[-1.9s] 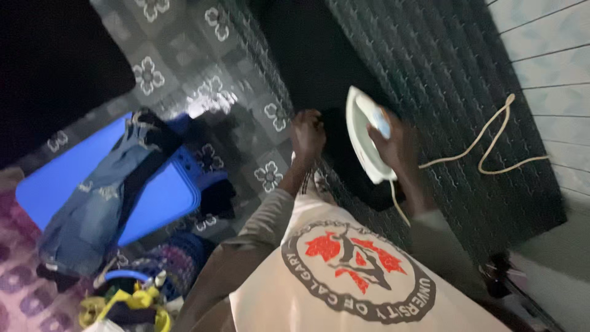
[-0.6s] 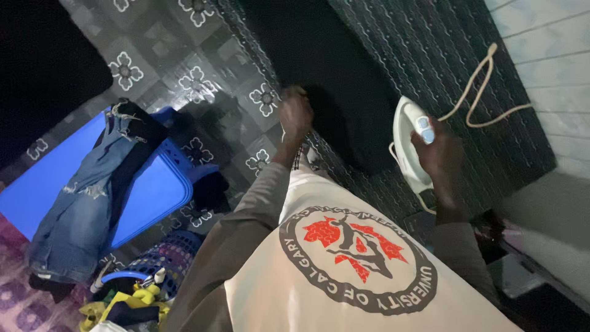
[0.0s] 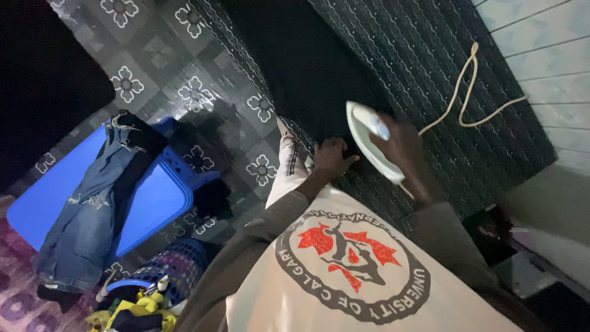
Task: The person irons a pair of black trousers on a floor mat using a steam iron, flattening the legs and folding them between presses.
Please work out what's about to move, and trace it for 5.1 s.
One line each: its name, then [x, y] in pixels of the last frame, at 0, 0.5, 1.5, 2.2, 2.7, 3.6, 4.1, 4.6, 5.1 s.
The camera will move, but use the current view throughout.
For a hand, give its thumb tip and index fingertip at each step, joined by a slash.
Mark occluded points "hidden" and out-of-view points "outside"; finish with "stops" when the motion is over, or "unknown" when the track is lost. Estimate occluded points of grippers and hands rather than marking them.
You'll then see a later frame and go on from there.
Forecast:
white steam iron: [372, 138] [356, 125] [348, 120] [432, 69] [480, 31] outside outside stops
black trousers: [302, 57] [302, 57] [302, 57] [286, 49] [328, 24] [327, 3] outside [319, 1] [312, 9]
left hand: [357, 159]/[344, 149] [351, 171]/[352, 159] [343, 176]/[351, 153] [336, 129]/[332, 115] [366, 104]/[373, 82] [379, 100]/[385, 88] [382, 100]/[386, 86] [382, 92]/[383, 81] [390, 88]/[394, 75]
right hand: [370, 136]/[379, 113] [362, 124]/[368, 99] [358, 117]/[360, 92] [438, 92]/[452, 71] [454, 63]/[472, 42] [460, 43]/[475, 30] [445, 63]/[448, 67] [394, 99]/[396, 93] [405, 97]/[401, 102]

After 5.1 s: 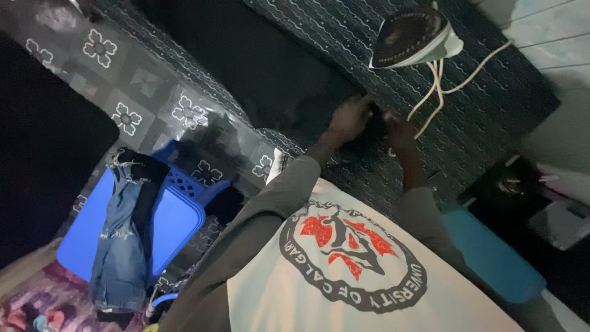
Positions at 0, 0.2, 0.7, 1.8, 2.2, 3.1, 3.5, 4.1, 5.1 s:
black trousers: [263, 69] [264, 54] [300, 52] [316, 116] [316, 122] [333, 128] [335, 136] [348, 122] [337, 73]
left hand: [368, 109]/[370, 96] [358, 107]/[360, 88] [297, 79]/[287, 65] [277, 60]/[267, 59] [275, 56]/[261, 49] [282, 51]/[261, 47] [282, 56]/[271, 56] [276, 48]/[269, 49] [318, 67]/[303, 44]
right hand: [386, 114]/[385, 118] [374, 122]/[396, 111] [369, 93]/[388, 85] [298, 47]/[310, 37] [299, 44]/[307, 36] [317, 56]/[325, 47] [290, 40]/[300, 33] [351, 110]/[359, 109] [377, 119]/[382, 117]

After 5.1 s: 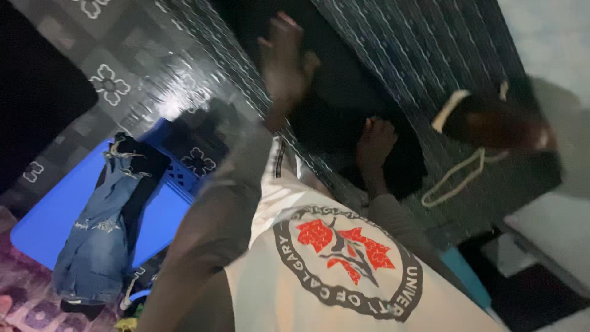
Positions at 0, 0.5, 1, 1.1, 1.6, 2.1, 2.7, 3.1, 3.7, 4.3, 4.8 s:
white steam iron: [493, 123] [493, 123] [493, 123] [493, 123] [493, 123] [493, 123] outside [415, 39] [150, 73] [92, 124] [106, 194]
black trousers: [327, 83] [327, 83] [308, 43] [306, 40] [299, 29] [301, 37] [306, 59] stops
left hand: [309, 60]/[295, 32] [331, 88]/[321, 58] [352, 62]/[358, 50] [352, 54]/[360, 44] [352, 45]/[359, 28] [357, 48]/[361, 29] [370, 105]/[365, 72] [335, 134]/[329, 116] [322, 166]/[322, 149] [322, 180]/[330, 164] [315, 182]/[325, 164]
right hand: [368, 123]/[373, 121] [463, 138]/[453, 133] [390, 111]/[401, 114] [394, 107]/[404, 112] [397, 101]/[411, 108] [402, 112]/[408, 115] [473, 69]/[481, 65] [422, 91]/[437, 73] [286, 74]/[295, 46] [298, 100]/[303, 72] [309, 117]/[313, 89]

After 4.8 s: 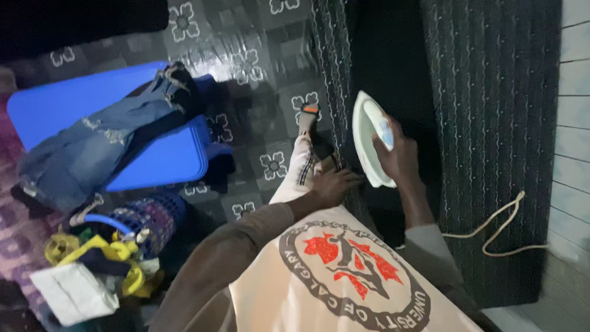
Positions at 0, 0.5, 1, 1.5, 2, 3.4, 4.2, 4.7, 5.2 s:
white steam iron: [373, 138] [351, 120] [337, 67] [341, 49] [346, 47] [374, 89] [401, 60] [409, 61] [420, 73]
black trousers: [398, 101] [398, 101] [398, 101] [374, 88] [367, 97] [389, 34] stops
left hand: [343, 194]/[359, 182] [342, 192]/[353, 181] [338, 191]/[341, 187] [350, 31]/[345, 29] [345, 42]/[335, 46] [357, 59]/[353, 44] [379, 57]/[380, 25] [385, 53]/[384, 21] [387, 46]/[385, 15]
right hand: [374, 134]/[389, 111] [358, 108]/[371, 86] [352, 62]/[365, 40] [364, 62]/[379, 36] [360, 78]/[374, 55] [380, 111]/[401, 98] [396, 87]/[419, 78] [399, 92]/[423, 81] [399, 111]/[419, 95]

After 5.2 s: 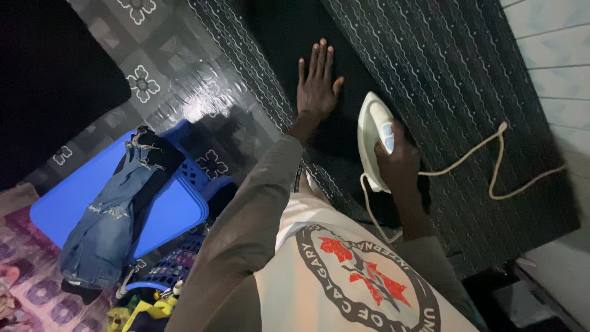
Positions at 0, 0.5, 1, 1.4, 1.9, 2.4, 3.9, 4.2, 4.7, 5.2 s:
white steam iron: [377, 140] [383, 167] [341, 182] [321, 199] [276, 197] [268, 190] [370, 198] [353, 185] [357, 207] [385, 200]
black trousers: [336, 92] [336, 92] [325, 99] [325, 94] [304, 132] [312, 123] [305, 107] stops
left hand: [343, 77]/[329, 48] [337, 91]/[326, 73] [316, 147]/[318, 133] [313, 121]/[320, 118] [301, 153]/[295, 149] [297, 142]/[293, 142] [373, 191]/[362, 166] [376, 198]/[366, 176] [376, 191]/[364, 173] [375, 193]/[361, 176]
right hand: [378, 142]/[392, 120] [377, 147]/[390, 123] [345, 151]/[352, 126] [345, 163]/[353, 139] [318, 148]/[325, 124] [300, 130]/[306, 106] [378, 143]/[389, 120] [360, 138]/[368, 113] [370, 148]/[376, 122] [397, 157]/[404, 132]

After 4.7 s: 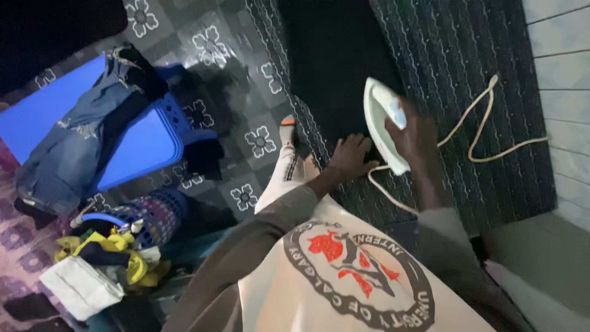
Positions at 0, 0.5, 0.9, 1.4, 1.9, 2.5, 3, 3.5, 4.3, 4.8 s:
white steam iron: [386, 124] [409, 131] [475, 91] [514, 64] [474, 111] stops
black trousers: [336, 51] [336, 51] [336, 51] [353, 50] [354, 59] [315, 66] [288, 66] outside [285, 56] [297, 54]
left hand: [375, 163]/[367, 144] [374, 165]/[364, 147] [370, 167]/[368, 152] [375, 151]/[369, 146] [330, 112]/[319, 105] [302, 81]/[292, 87] [271, 71]/[276, 83] outside [290, 146]/[282, 139] [285, 110]/[262, 101]
right hand: [382, 113]/[394, 87] [405, 130]/[417, 107] [463, 122]/[481, 107] [464, 85]/[487, 65] [452, 122]/[459, 123] [332, 52]/[367, 38] [332, 59]/[367, 56] outside [327, 141]/[345, 138] [328, 138]/[349, 130]

